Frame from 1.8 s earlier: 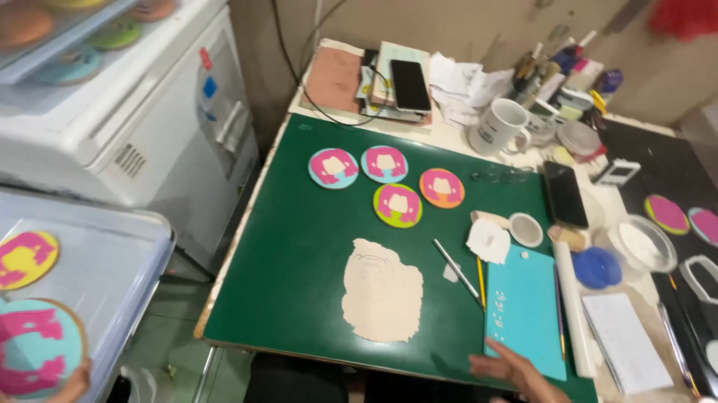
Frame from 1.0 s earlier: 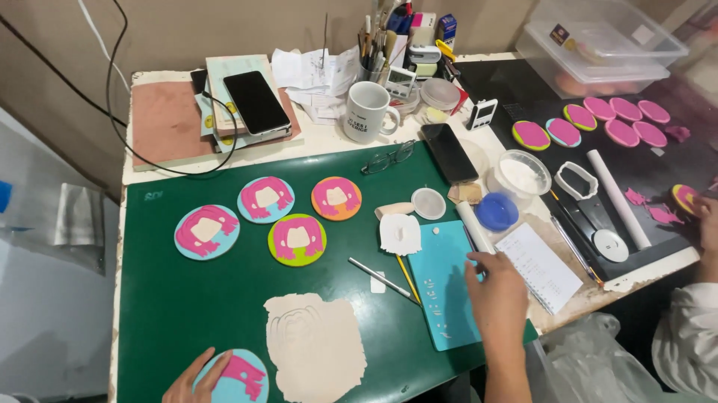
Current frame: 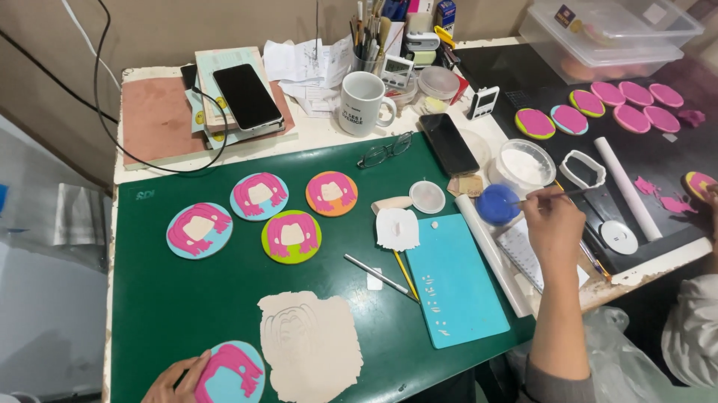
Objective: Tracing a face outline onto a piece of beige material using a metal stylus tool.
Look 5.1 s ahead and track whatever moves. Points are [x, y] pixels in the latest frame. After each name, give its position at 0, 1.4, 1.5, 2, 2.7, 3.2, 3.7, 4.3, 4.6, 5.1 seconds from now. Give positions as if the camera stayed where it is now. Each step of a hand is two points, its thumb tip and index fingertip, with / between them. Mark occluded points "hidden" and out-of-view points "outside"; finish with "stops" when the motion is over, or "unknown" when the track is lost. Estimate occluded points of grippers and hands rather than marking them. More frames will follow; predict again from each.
blue round cookie with pink hair and no face: [231, 375] outside outside outside outside outside outside outside outside outside
purple paintbrush: [552, 196] [549, 203] [550, 205] [543, 212] [551, 217] [354, 380] outside outside outside outside
left hand: [204, 375]/[206, 349] outside/[208, 375] outside/[209, 379] outside/[207, 383] outside/[210, 384] outside/[198, 387] outside/[200, 383] outside/[198, 380] outside/[193, 379] outside/[195, 378]
right hand: [533, 202]/[527, 208] [538, 207]/[528, 208] [539, 213]/[529, 212] [537, 218]/[525, 218] [539, 228]/[527, 232] [310, 398]/[308, 395] outside outside outside outside

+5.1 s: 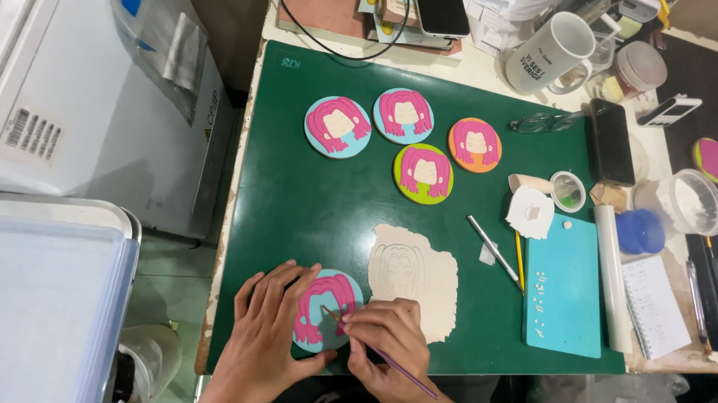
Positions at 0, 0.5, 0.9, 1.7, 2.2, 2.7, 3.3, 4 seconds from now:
blue round cookie with pink hair and no face: [326, 310] [327, 309] [328, 304] [324, 285] stops
purple paintbrush: [379, 351] [372, 350] [421, 324] [497, 251] stops
silver metal craft knife: [495, 250] [495, 250] [495, 250] [498, 243] [496, 295] [494, 277] [475, 274] [468, 272]
left hand: [332, 350]/[317, 272] [331, 351]/[318, 272] [332, 343]/[320, 271] [326, 330]/[315, 264] [327, 333]/[314, 258] [333, 320]/[317, 258] stops
right hand: [344, 338]/[339, 332] [347, 336]/[341, 334] [394, 324]/[388, 310] [511, 269]/[513, 274] [473, 283]/[460, 269] [456, 272]/[455, 266] [443, 276]/[448, 264] [436, 276]/[441, 263]

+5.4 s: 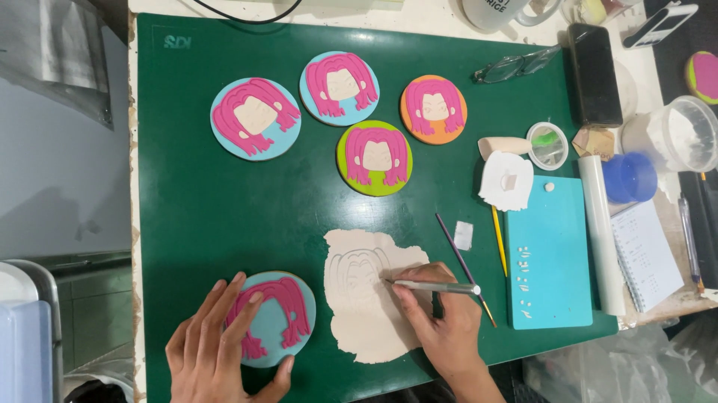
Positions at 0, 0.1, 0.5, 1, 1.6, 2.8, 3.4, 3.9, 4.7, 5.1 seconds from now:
silver metal craft knife: [434, 285] [434, 285] [435, 286] [434, 291] [429, 291] [425, 290] [434, 291] [440, 284] [445, 278] [453, 342]
right hand: [397, 288]/[404, 277] [396, 288]/[404, 277] [394, 291]/[404, 281] [399, 292]/[402, 281] [395, 292]/[399, 280] [398, 296]/[398, 280] [407, 295]/[404, 279] [410, 291]/[412, 269] [417, 286]/[416, 267] [420, 306]/[434, 311]

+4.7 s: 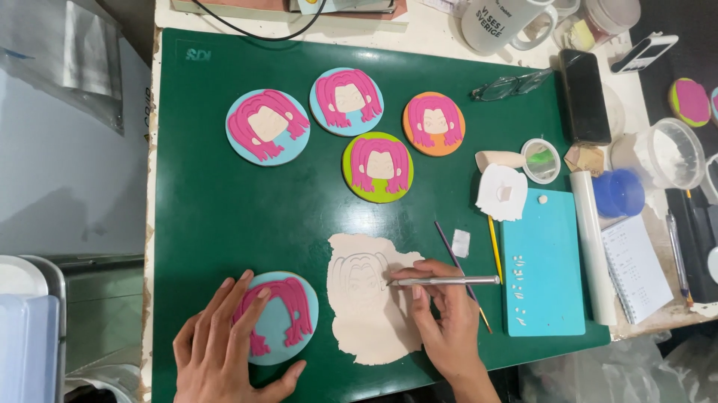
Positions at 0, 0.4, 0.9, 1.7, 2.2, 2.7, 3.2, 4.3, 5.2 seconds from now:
blue round cookie with pink hair and no face: [276, 318] [275, 317] [273, 319] [275, 318] [274, 319] [277, 331] stops
silver metal craft knife: [443, 281] [451, 342] [418, 348] [418, 349] [420, 355] [358, 390] [349, 387] [394, 352] [406, 340]
small beige fondant ear piece: hidden hidden [387, 285] [387, 285] [363, 298] [334, 313] [301, 330] [300, 323] [300, 323]
left hand: [304, 359]/[266, 293] [302, 364]/[263, 291] [299, 361]/[257, 291] [300, 360]/[258, 291] [300, 368]/[259, 293] [309, 375]/[283, 309] [314, 392]/[300, 323] [306, 377]/[302, 338] [294, 383]/[284, 388]
right hand: [417, 288]/[416, 270] [420, 307]/[433, 313] [394, 317]/[398, 313] [397, 319]/[401, 316] [390, 311]/[384, 286] [323, 357]/[308, 328] [312, 355]/[316, 348] [353, 329]/[352, 315] [352, 350]/[341, 351]

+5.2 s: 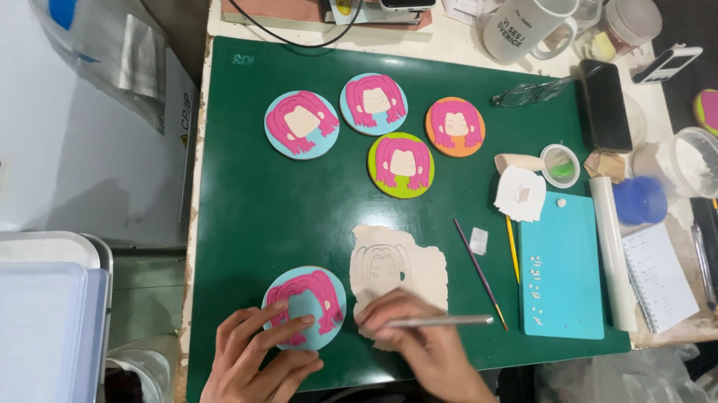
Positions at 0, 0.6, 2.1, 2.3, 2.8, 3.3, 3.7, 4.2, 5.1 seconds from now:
silver metal craft knife: [429, 321] [420, 281] [412, 286] [426, 280] [419, 278] [418, 278] [420, 276] [417, 276] [412, 280]
left hand: [321, 359]/[312, 362] [287, 352]/[317, 353] [320, 377]/[310, 369] [319, 378]/[311, 368] [309, 375]/[314, 366] [310, 375]/[316, 364] [316, 380]/[315, 364] stops
right hand: [378, 327]/[368, 329] [390, 286]/[389, 276] [385, 291]/[384, 280] [391, 284]/[395, 274] [386, 282]/[391, 272] [385, 282]/[391, 272] [386, 281]/[393, 271] [383, 281]/[390, 271] [382, 287]/[382, 274]

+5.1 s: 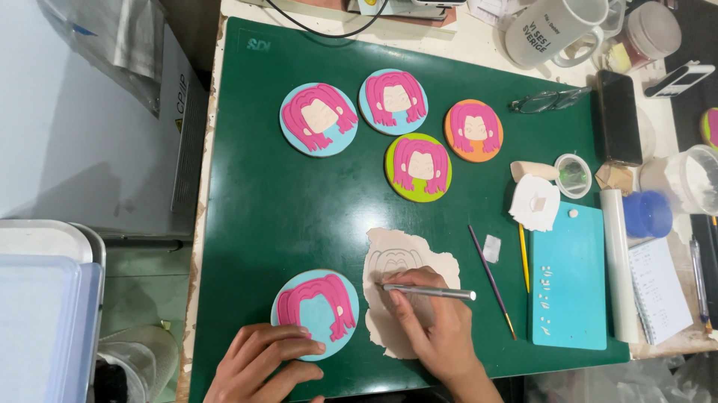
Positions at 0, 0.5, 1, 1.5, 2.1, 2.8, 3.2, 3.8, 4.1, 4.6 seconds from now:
silver metal craft knife: [426, 290] [426, 298] [428, 302] [433, 305] [480, 340] [445, 344] [434, 351] stops
left hand: [327, 391]/[321, 372] [328, 390]/[319, 373] [327, 386]/[318, 373] [326, 387]/[319, 373] [326, 381]/[320, 374] [326, 382]/[318, 373] [327, 383]/[318, 373] [325, 383]/[317, 373] [326, 383]/[318, 373] [325, 375]/[320, 372]
right hand: [395, 296]/[394, 282] [394, 301]/[392, 284] [397, 304]/[395, 287] [402, 304]/[400, 292] [495, 334]/[426, 309] [415, 310]/[415, 300] [402, 312]/[403, 311] [397, 311]/[401, 310] [396, 312]/[390, 300] [398, 309]/[386, 287]

